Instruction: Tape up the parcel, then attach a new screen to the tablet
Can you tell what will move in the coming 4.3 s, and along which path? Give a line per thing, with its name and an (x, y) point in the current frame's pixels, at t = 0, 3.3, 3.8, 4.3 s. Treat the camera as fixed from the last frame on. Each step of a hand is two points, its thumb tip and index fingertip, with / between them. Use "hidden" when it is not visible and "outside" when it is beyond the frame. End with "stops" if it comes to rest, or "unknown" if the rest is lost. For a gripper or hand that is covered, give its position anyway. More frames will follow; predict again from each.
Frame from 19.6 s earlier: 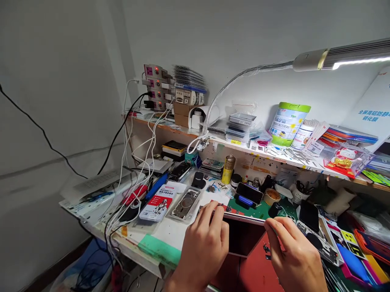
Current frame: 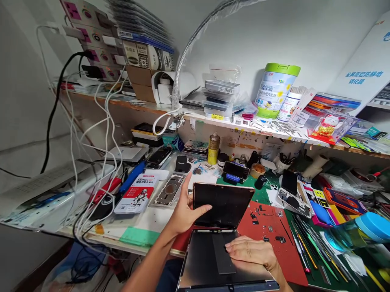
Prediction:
tablet body with battery: (221, 206) hidden hidden (223, 232)
tablet screen panel: (223, 260) (296, 182) (294, 180) (294, 185)
right hand: (236, 271)/(228, 260) (284, 186)/(286, 180) (281, 186)/(283, 179) (281, 191)/(283, 187)

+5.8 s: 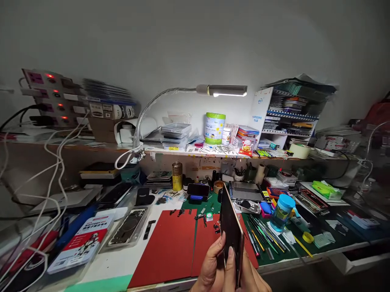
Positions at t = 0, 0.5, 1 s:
tablet body with battery: (231, 234) (234, 236) (210, 261)
left hand: (228, 231)/(233, 234) (231, 233)/(234, 232) (208, 236)/(210, 220)

